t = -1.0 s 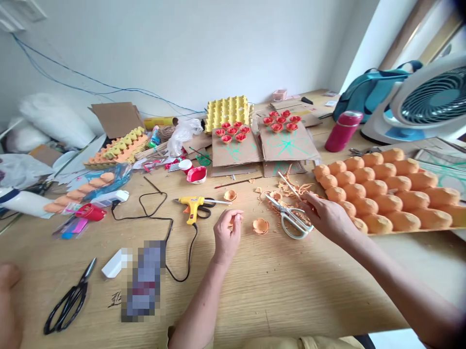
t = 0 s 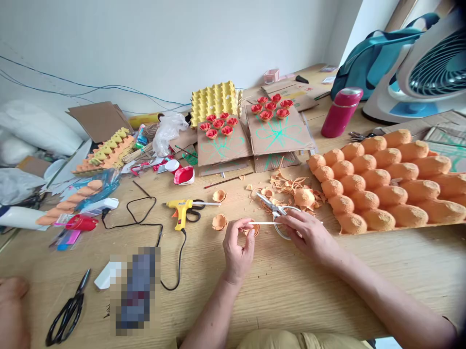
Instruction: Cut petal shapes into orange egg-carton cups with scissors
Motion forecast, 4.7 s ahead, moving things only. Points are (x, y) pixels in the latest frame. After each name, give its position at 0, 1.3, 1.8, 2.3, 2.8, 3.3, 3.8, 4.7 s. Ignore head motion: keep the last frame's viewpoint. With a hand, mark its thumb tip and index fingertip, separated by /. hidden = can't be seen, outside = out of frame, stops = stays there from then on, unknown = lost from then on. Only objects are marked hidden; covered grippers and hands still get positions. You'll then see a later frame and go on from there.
thin wooden stick: (279, 224) (288, 227) (284, 223) (285, 224) (283, 225) (284, 227) (288, 231) (299, 225)
orange egg-carton cup: (251, 229) (251, 229) (252, 228) (251, 230) (250, 228) (251, 231) (264, 240) (282, 233)
left hand: (249, 230)/(250, 223) (244, 225)/(247, 225) (256, 234)/(257, 222) (254, 233)/(256, 225) (245, 228)/(246, 223) (242, 229)/(245, 231) (256, 235)/(260, 237) (250, 225)/(249, 208)
right hand: (285, 225)/(276, 225) (282, 228)/(273, 227) (285, 224)/(275, 224) (284, 225)/(280, 231) (282, 227)/(279, 232) (282, 227)/(279, 232) (275, 242)/(272, 230) (285, 224)/(282, 223)

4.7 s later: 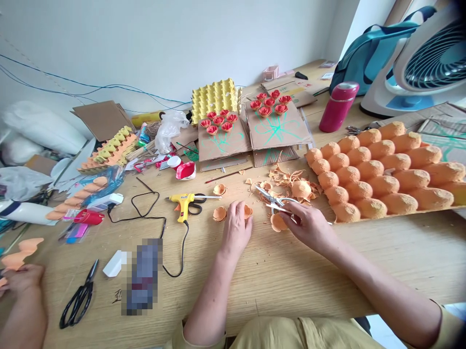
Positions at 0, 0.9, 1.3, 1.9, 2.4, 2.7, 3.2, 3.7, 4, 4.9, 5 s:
thin wooden stick: (295, 214) (296, 216) (301, 219) (306, 221) (306, 223) (304, 229) (311, 229) (311, 227) (329, 225) hidden hidden
white-handled scissors: (277, 203) (277, 203) (277, 203) (277, 203) (277, 203) (277, 203) (277, 203) (277, 203) (278, 205) (279, 223) (279, 226)
orange egg-carton cup: (279, 222) (271, 225) (263, 220) (263, 222) (264, 228) (262, 227) (269, 230) (267, 229) (263, 228) (273, 246) (274, 248)
left hand: (249, 216)/(248, 199) (271, 228)/(271, 214) (267, 225)/(265, 212) (254, 217)/(266, 210) (263, 223)/(269, 214) (261, 220)/(267, 214) (266, 223)/(272, 217) (261, 220)/(269, 217) (264, 222)/(268, 220) (276, 241)/(277, 245) (276, 242)/(281, 247)
right hand: (282, 214)/(279, 213) (281, 215)/(274, 211) (281, 218)/(273, 219) (281, 219)/(276, 222) (281, 219)/(277, 223) (277, 226)/(268, 223) (278, 225)/(271, 225) (278, 222)/(272, 218) (282, 216)/(286, 207) (284, 237)/(285, 236) (285, 240)/(286, 239)

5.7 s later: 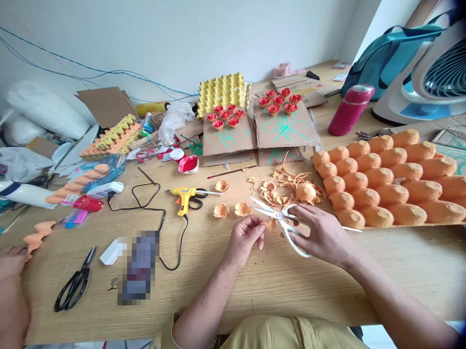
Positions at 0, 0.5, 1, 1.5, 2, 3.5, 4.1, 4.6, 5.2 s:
thin wooden stick: (324, 225) (335, 225) (334, 228) (331, 227) (332, 228) (329, 229) (334, 230) (357, 235) (315, 232)
white-handled scissors: (282, 219) (275, 223) (274, 225) (273, 225) (273, 225) (279, 219) (280, 216) (285, 215) (284, 217)
orange egg-carton cup: (269, 225) (253, 217) (256, 217) (258, 219) (259, 219) (262, 221) (261, 219) (263, 221) (274, 229)
left hand: (267, 225)/(265, 226) (254, 220)/(252, 219) (257, 222)/(255, 222) (257, 224)/(255, 223) (257, 224)/(254, 224) (257, 223)/(255, 223) (260, 225)/(259, 227) (264, 229)/(265, 229) (271, 238)/(276, 239)
right hand: (286, 229)/(292, 225) (281, 232)/(284, 221) (281, 233)/(283, 224) (280, 235)/(283, 227) (278, 236)/(283, 226) (282, 229)/(290, 232) (286, 228)/(294, 231) (290, 223)/(301, 225) (284, 229)/(287, 237)

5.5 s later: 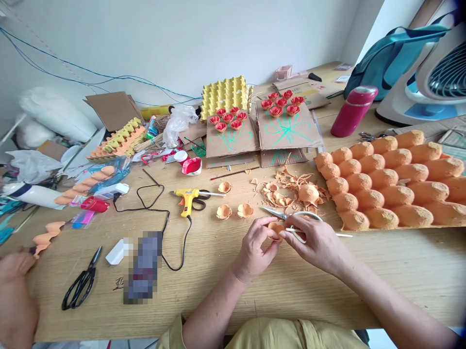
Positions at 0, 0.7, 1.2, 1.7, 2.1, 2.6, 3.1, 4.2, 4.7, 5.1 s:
left hand: (275, 239)/(279, 240) (276, 236)/(270, 218) (276, 235)/(276, 222) (272, 232)/(275, 223) (271, 230)/(277, 226) (272, 230)/(275, 228) stops
right hand: (285, 231)/(289, 234) (290, 222)/(278, 218) (283, 230)/(282, 233) (284, 228)/(275, 227) (283, 229)/(276, 229) (284, 230)/(276, 231) (285, 230)/(278, 232) (282, 230)/(277, 232) (283, 229)/(281, 234) (280, 228)/(278, 231)

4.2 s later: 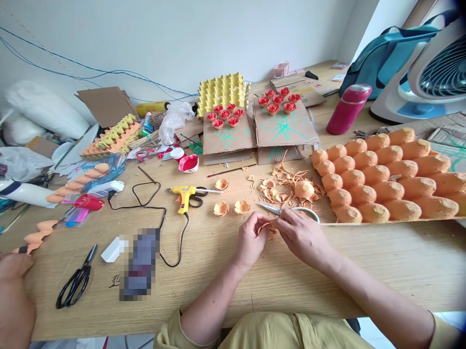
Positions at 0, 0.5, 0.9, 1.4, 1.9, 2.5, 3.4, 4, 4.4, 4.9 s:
orange egg-carton cup: (269, 229) (269, 229) (269, 226) (269, 225) (268, 227) (266, 228) (265, 226) (264, 224) (261, 221) (268, 223)
left hand: (271, 225)/(270, 224) (272, 226)/(272, 227) (270, 225)/(271, 225) (270, 224)/(271, 223) (271, 224)/(270, 224) (268, 226)/(270, 225) (269, 225)/(267, 224) (267, 225)/(270, 221) (266, 222)/(266, 212) (269, 228)/(274, 215)

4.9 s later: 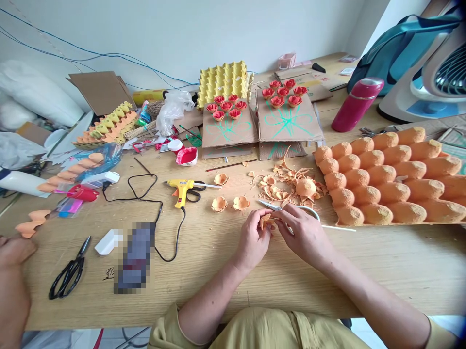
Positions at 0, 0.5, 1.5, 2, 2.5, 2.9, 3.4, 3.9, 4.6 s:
left hand: (267, 226)/(273, 213) (267, 222)/(272, 217) (269, 224)/(272, 218) (268, 222)/(271, 220) (270, 225)/(271, 225) (267, 224)/(271, 224) stops

